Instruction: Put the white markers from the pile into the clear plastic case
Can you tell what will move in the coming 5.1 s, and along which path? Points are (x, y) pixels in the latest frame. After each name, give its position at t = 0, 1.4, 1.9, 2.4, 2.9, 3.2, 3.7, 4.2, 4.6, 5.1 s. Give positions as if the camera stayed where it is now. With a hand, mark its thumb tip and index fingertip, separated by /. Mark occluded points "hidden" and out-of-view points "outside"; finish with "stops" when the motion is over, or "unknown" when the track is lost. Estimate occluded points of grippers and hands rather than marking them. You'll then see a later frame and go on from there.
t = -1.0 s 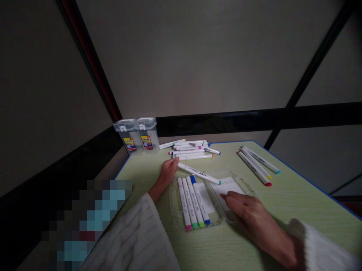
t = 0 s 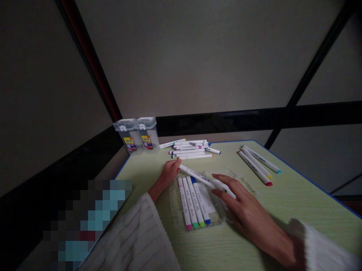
white marker with green ends: (203, 179) (197, 186) (196, 189) (197, 193) (197, 195) stops
left hand: (182, 160)/(177, 170) (183, 159)/(180, 171) (185, 162)/(184, 172) (188, 164)/(186, 174) (189, 166)/(188, 175) (189, 167)/(188, 174) (189, 169)/(190, 173) (190, 170)/(187, 171) stops
right hand: (229, 203)/(210, 191) (219, 215)/(205, 211) (214, 218)/(205, 218) (212, 222)/(205, 224) (212, 229)/(205, 228) stops

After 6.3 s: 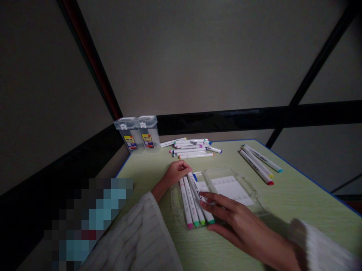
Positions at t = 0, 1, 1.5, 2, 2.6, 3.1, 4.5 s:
white marker with green ends: (199, 196) (198, 194) (200, 194) (206, 197) (206, 194) (199, 197) (198, 194)
left hand: (191, 170)/(189, 171) (193, 172)/(193, 169) (195, 174)/(195, 168) (201, 173)/(202, 170) (199, 173)/(199, 167) (194, 176)/(193, 170) (195, 170)/(193, 164)
right hand: (211, 225)/(199, 206) (210, 228)/(199, 206) (211, 226)/(198, 210) (219, 227)/(204, 210) (221, 226)/(204, 204) (210, 233)/(194, 209) (212, 232)/(195, 210)

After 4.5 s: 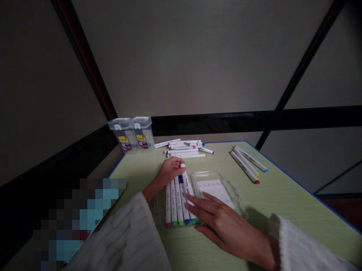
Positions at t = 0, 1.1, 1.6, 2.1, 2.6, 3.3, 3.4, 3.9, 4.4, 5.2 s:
white marker with green ends: (188, 193) (192, 189) (192, 188) (193, 189) (193, 187) (208, 178) (210, 176) (219, 173) (224, 172) (230, 169)
left hand: (186, 170)/(185, 164) (187, 164)/(182, 163) (186, 164)/(181, 163) (184, 160)/(184, 163) (184, 160)/(186, 161) (185, 162)/(186, 164) (185, 162)/(186, 164) (185, 163)/(186, 165) stops
right hand: (199, 228)/(185, 208) (201, 219)/(188, 199) (200, 216)/(188, 200) (199, 220)/(195, 217) (200, 215)/(197, 214) (209, 199)/(203, 197) (210, 196)/(204, 193) (218, 190)/(212, 186) (222, 187)/(218, 185) (228, 183)/(224, 180)

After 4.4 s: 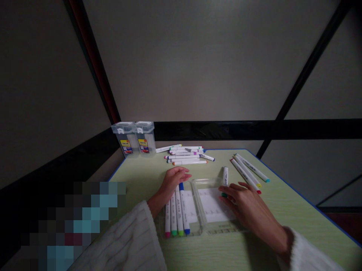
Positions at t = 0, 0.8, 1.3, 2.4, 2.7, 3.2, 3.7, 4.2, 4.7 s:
white marker with green ends: (225, 181) (232, 177) (234, 176) (237, 173) stops
right hand: (223, 196)/(219, 194) (229, 192)/(226, 188) (234, 190)/(230, 188) (242, 186)/(236, 183) (244, 185)/(237, 182) (245, 186)/(239, 182) (245, 187)/(240, 183) stops

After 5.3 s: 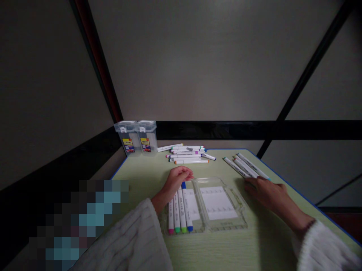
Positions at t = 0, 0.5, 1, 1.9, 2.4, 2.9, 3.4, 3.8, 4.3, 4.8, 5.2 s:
left hand: (192, 172)/(191, 173) (192, 171)/(191, 173) (192, 171)/(191, 173) (191, 172)/(191, 173) (191, 172)/(191, 173) (192, 174)/(193, 175) (189, 173)/(192, 173) (182, 175)/(186, 168) (184, 176)/(184, 167) (189, 178)/(183, 166) (189, 178)/(184, 166)
right hand: (248, 185)/(245, 183) (247, 184)/(245, 182) (247, 184)/(245, 180) (245, 184)/(243, 180) (244, 185)/(242, 183) (244, 186)/(239, 183) (243, 185)/(239, 183) (241, 183)/(235, 181) (225, 193)/(215, 189) (220, 198)/(211, 193) (220, 198)/(211, 193)

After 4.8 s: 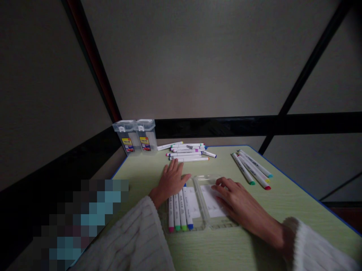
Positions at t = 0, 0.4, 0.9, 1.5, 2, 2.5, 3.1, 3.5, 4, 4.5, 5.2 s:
white marker with orange ends: (192, 160) (193, 160) (194, 164) (195, 166) (195, 167) (194, 168) (196, 170) (197, 171) stops
left hand: (189, 176)/(183, 164) (189, 176)/(184, 164) (188, 176)/(183, 163) (188, 176)/(184, 165) (188, 176)/(184, 167) (188, 176)/(185, 169) (188, 177)/(186, 173) (188, 177)/(187, 176) (188, 176)/(187, 178) (188, 176)/(187, 175) (188, 175)/(188, 179)

